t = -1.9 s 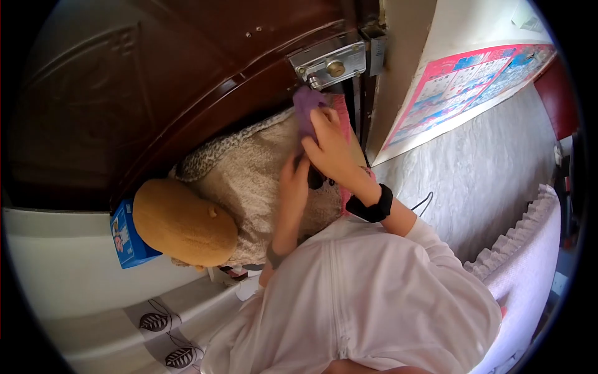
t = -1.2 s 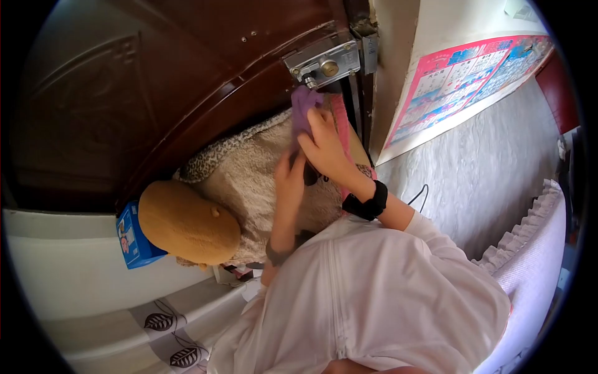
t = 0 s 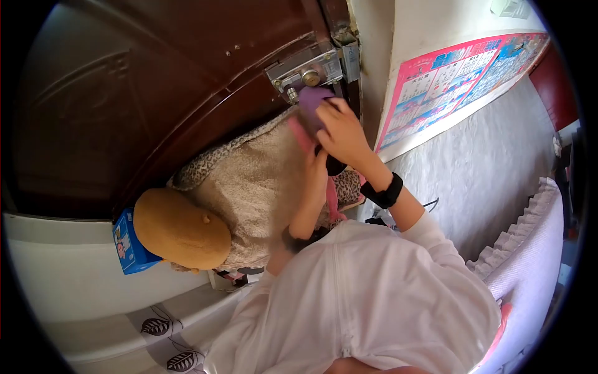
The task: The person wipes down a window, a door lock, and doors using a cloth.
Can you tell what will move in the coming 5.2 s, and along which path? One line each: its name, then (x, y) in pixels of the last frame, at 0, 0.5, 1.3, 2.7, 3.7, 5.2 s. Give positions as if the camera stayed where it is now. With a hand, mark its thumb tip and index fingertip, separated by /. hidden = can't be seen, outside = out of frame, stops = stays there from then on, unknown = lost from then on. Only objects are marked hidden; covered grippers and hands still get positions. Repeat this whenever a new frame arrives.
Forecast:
purple and black cleaning cloth: (313, 108) (309, 113) (328, 103) (294, 70) (277, 77) (275, 80)
left hand: (323, 145)/(323, 137) (321, 143)/(318, 134) (325, 142)/(325, 133) (322, 129)/(319, 114) (311, 121)/(314, 110) (316, 123)/(310, 103)
right hand: (323, 129)/(320, 112) (318, 131)/(312, 111) (329, 125)/(331, 106) (313, 95)/(301, 74) (291, 97)/(281, 80) (290, 94)/(274, 78)

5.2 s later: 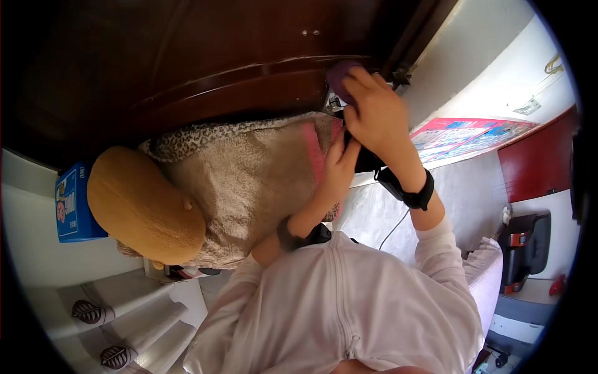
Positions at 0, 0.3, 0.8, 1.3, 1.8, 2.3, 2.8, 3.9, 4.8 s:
purple and black cleaning cloth: (342, 84) (333, 92) (354, 142) (342, 114) (341, 119) (348, 128) (342, 117) (346, 129) (370, 112)
left hand: (362, 141)/(356, 120) (359, 149)/(351, 123) (362, 185)/(361, 166) (340, 161)/(337, 145) (341, 163)/(334, 147) (344, 168)/(338, 153) (340, 160)/(331, 144) (343, 168)/(337, 152) (367, 156)/(363, 142)
right hand: (357, 106)/(348, 83) (343, 115)/(331, 98) (359, 159)/(356, 138) (343, 139)/(348, 112) (342, 140)/(349, 117) (347, 145)/(355, 125) (345, 138)/(353, 122) (348, 150)/(357, 133) (375, 132)/(383, 112)

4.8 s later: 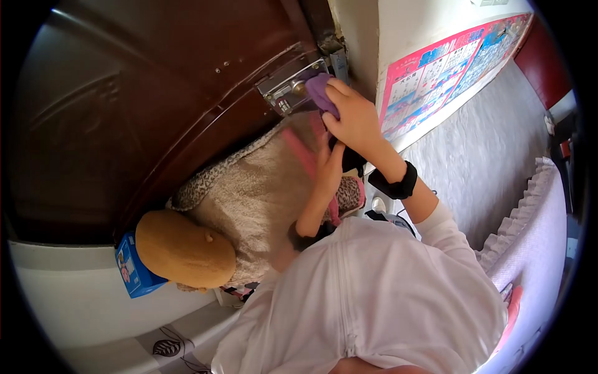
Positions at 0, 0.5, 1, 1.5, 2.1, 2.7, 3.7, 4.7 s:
purple and black cleaning cloth: (320, 96) (314, 109) (311, 109) (305, 123) (347, 103) (344, 104) (320, 93) (292, 96)
left hand: (342, 138)/(338, 125) (327, 156)/(320, 141) (321, 149)/(315, 136) (332, 153)/(321, 135) (352, 146)/(346, 131) (354, 151)/(349, 136) (317, 109)/(313, 94) (283, 109)/(285, 94)
right hand: (330, 114)/(327, 91) (318, 134)/(319, 115) (316, 133)/(315, 113) (318, 143)/(312, 127) (349, 126)/(350, 108) (348, 124)/(349, 104) (276, 62)/(269, 52) (248, 85)/(243, 77)

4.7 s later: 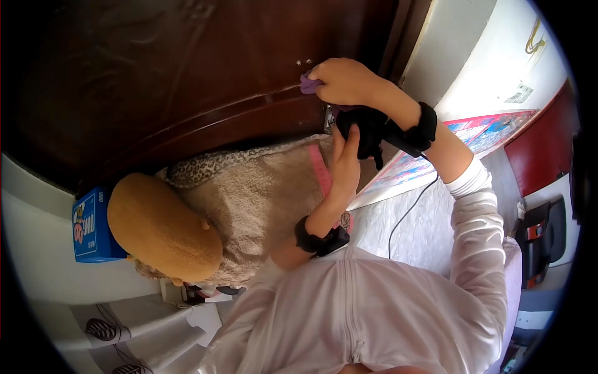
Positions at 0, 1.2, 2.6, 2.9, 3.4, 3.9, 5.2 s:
purple and black cleaning cloth: (357, 118) (383, 110) (434, 255) (441, 266) (441, 254) (456, 54) outside
left hand: (353, 125)/(349, 114) (381, 154)/(367, 132) (439, 268)/(439, 242) (445, 272)/(442, 257) (435, 263)/(428, 236) (479, 83)/(439, 53) (376, 10)/outside
right hand: (323, 90)/(315, 81) (395, 105)/(387, 70) (435, 255)/(433, 244) (439, 265)/(436, 262) (453, 255)/(455, 246) (461, 36)/(466, 25) outside

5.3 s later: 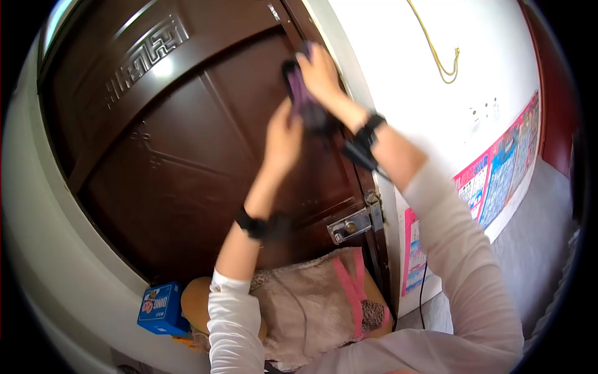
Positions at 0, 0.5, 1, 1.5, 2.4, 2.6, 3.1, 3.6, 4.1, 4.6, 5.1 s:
purple and black cleaning cloth: (304, 95) (341, 151) (355, 199) (325, 180) (295, 205) (296, 215) (238, 223) (265, 226) (268, 228) (186, 234) (163, 250)
left hand: (299, 118)/(298, 96) (332, 182)/(335, 164) (350, 223)/(356, 214) (330, 217)/(325, 198) (306, 236)/(303, 224) (314, 248)/(312, 236) (253, 242)/(248, 238) (284, 245)/(281, 238) (291, 246)/(284, 235) (205, 249)/(202, 243) (178, 261)/(176, 255)
right hand: (298, 55)/(307, 48) (342, 129)/(348, 122) (355, 190)/(361, 181) (320, 181)/(322, 169) (278, 214)/(269, 212) (286, 228)/(277, 226) (226, 232)/(216, 233) (256, 239)/(249, 239) (261, 226)/(250, 222) (184, 245)/(179, 247) (164, 261)/(161, 263)

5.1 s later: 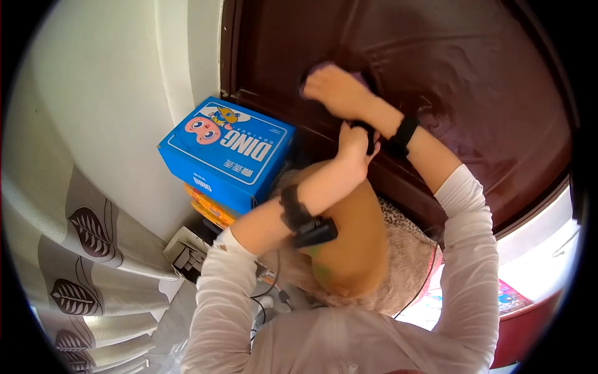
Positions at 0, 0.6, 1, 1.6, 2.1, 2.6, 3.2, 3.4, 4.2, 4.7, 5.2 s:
purple and black cleaning cloth: (348, 90) (309, 95) (406, 154) (354, 124) (453, 133) (508, 199) (405, 51) (369, 55) (531, 105) (373, 9) (344, 40)
left hand: (367, 130)/(364, 117) (318, 125)/(327, 119) (422, 198)/(428, 197) (365, 168)/(367, 157) (444, 178)/(448, 168) (484, 214)/(490, 201) (401, 111)/(392, 93) (390, 106)/(395, 98) (431, 268)/(456, 252) (320, 250)/(342, 220) (324, 285)/(336, 267)
right hand: (319, 97)/(311, 95) (276, 105)/(274, 104) (386, 160)/(379, 153) (326, 132)/(322, 129) (437, 129)/(433, 119) (514, 189)/(524, 192) (382, 51)/(375, 41) (342, 66)/(338, 63) (536, 76)/(547, 76) outside (323, 29)/(305, 22)

